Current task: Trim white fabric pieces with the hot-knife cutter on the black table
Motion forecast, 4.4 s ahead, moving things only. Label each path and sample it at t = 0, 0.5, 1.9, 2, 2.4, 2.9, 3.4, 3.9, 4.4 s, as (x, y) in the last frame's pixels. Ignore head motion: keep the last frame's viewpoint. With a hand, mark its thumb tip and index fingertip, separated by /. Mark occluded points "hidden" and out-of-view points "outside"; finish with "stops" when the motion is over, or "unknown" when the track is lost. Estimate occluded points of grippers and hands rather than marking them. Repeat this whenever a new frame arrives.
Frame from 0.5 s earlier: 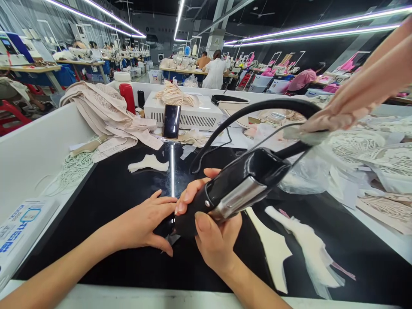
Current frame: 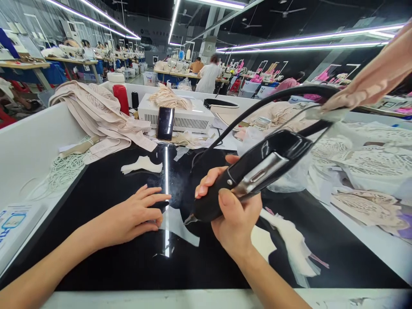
black hot-knife cutter: (251, 174) (240, 175) (243, 187) (251, 193) (250, 197) (277, 178) (271, 178) (261, 189) (260, 185)
sheer white fabric piece: (175, 223) (167, 222) (169, 221) (170, 223) (172, 224) (180, 226) (176, 235) stops
left hand: (155, 222)/(155, 228) (170, 241)/(177, 215) (171, 253)/(178, 215) (171, 253)/(179, 216) (172, 252)/(181, 216) (168, 229)/(176, 233) (170, 235)/(179, 232) (169, 235)/(180, 231) (169, 247)/(184, 232)
right hand: (218, 186)/(229, 161) (204, 186)/(218, 172) (207, 204)/(217, 176) (208, 210)/(218, 181) (209, 216)/(219, 183) (234, 191)/(247, 169) (225, 200)/(234, 174) (216, 218)/(226, 180) (219, 208)/(229, 175)

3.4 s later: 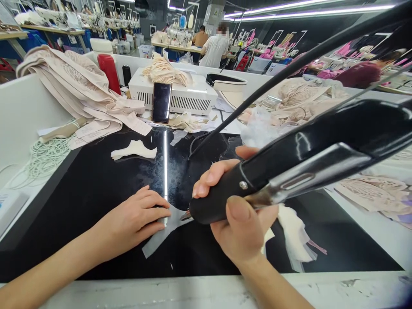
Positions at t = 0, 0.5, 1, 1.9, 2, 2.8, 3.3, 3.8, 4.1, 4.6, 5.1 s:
black hot-knife cutter: (299, 163) (280, 179) (275, 172) (276, 207) (271, 204) (285, 191) (278, 177) (288, 174) (275, 175) (270, 175) (323, 176)
sheer white fabric piece: (170, 222) (166, 223) (169, 222) (164, 230) (165, 231) (168, 227) (171, 221) (175, 221) (177, 221) (172, 221) (164, 222)
left hand: (163, 222)/(173, 219) (163, 222)/(175, 218) (162, 234)/(178, 219) (163, 250)/(180, 224) (163, 253)/(179, 224) (163, 257)/(177, 227) (165, 241)/(180, 219) (163, 238)/(180, 219) (163, 237)/(181, 218) (164, 218)/(173, 200) (160, 204)/(163, 207)
right hand: (226, 193)/(240, 158) (213, 217)/(228, 166) (218, 204)/(233, 160) (198, 245)/(212, 188) (203, 241)/(218, 184) (221, 227)/(239, 176) (238, 193)/(256, 160) (246, 184)/(266, 158) (242, 183)/(265, 158) (240, 182)/(260, 154) (178, 211)/(167, 201)

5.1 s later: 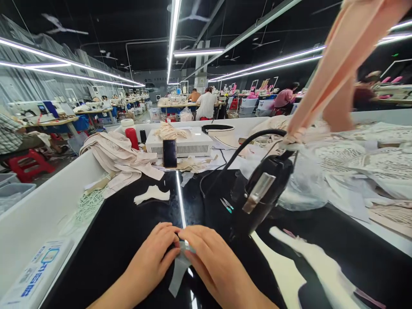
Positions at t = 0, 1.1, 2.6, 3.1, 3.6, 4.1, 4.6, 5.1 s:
sheer white fabric piece: (182, 260) (161, 223) (155, 194) stops
sheer white fabric piece: hidden hidden hidden (281, 275) (281, 275) (286, 280) (301, 270) outside
left hand: (177, 248)/(180, 252) (162, 216)/(161, 205) (149, 192)/(148, 194) (223, 283)/(228, 289) outside/(275, 305) outside/(276, 302) outside/(281, 295) (272, 308)/(281, 296)
right hand: (192, 250)/(181, 239) (168, 220)/(169, 224) (136, 264)/(138, 255) (287, 304)/(280, 300) (291, 297)/outside (297, 279)/(301, 299) (304, 251)/(296, 260) (409, 302)/(359, 294)

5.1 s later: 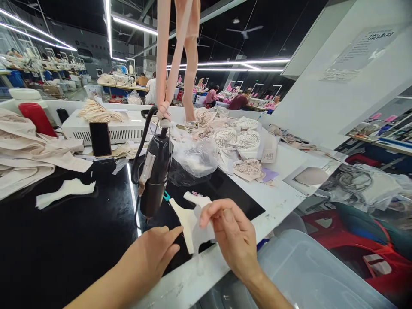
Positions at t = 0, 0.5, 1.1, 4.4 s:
sheer white fabric piece: (203, 226) (144, 254) (113, 256) (96, 253)
left hand: (176, 244)/(184, 233) (150, 237)/(146, 243) (115, 235)/(111, 243) (101, 228)/(102, 223)
right hand: (222, 209)/(207, 214) (157, 242)/(154, 231) (142, 248)/(139, 256) (217, 200)/(216, 205)

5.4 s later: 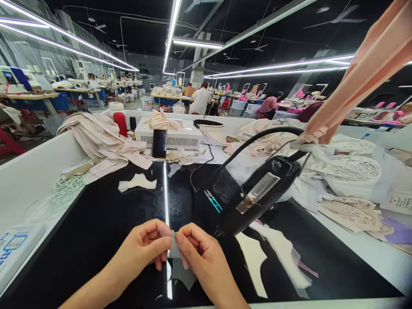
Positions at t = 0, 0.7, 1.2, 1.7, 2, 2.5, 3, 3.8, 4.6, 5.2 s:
sheer white fabric piece: (178, 254) (170, 233) (168, 225) (169, 223) (153, 226) (149, 222) (160, 220) (166, 219) (161, 234) (170, 241)
left hand: (178, 236)/(172, 243) (159, 212)/(149, 229) (158, 213)/(152, 224) (154, 211)/(150, 219) (149, 208)/(148, 211) (152, 213)/(150, 219) (147, 205)/(145, 209) (149, 207)/(148, 210) (158, 227)/(155, 232) (172, 230)/(167, 248)
right hand: (174, 231)/(177, 250) (188, 232)/(192, 250) (191, 233)/(192, 252) (185, 233)/(189, 244) (187, 236)/(189, 247) (149, 263)/(156, 236) (176, 229)/(175, 236) (185, 228)/(186, 227) (162, 240)/(159, 228) (183, 240)/(182, 238)

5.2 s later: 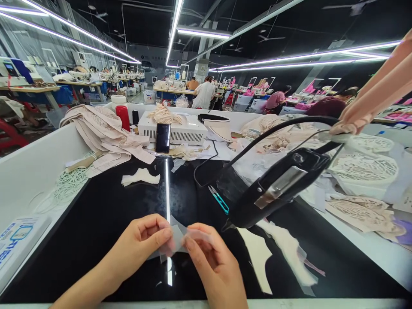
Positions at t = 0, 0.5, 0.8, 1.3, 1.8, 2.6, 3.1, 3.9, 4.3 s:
sheer white fabric piece: (170, 244) (170, 244) (170, 244) (171, 232) (172, 231) (172, 232) (177, 227) (184, 235) (185, 239)
sheer white fabric piece: (175, 237) (174, 248) (175, 239) (172, 239) (172, 240) (170, 240) (174, 234) (184, 245) (184, 246)
left hand: (178, 226)/(172, 243) (183, 243)/(175, 260) (172, 237)/(171, 231) (163, 237)/(160, 250) (163, 237)/(160, 253) (160, 234)/(160, 243) (172, 248)/(177, 241) (181, 256)/(179, 246) (181, 258)/(180, 246)
right hand: (189, 236)/(187, 233) (188, 260)/(181, 254) (188, 243)/(180, 246) (182, 237)/(177, 242) stops

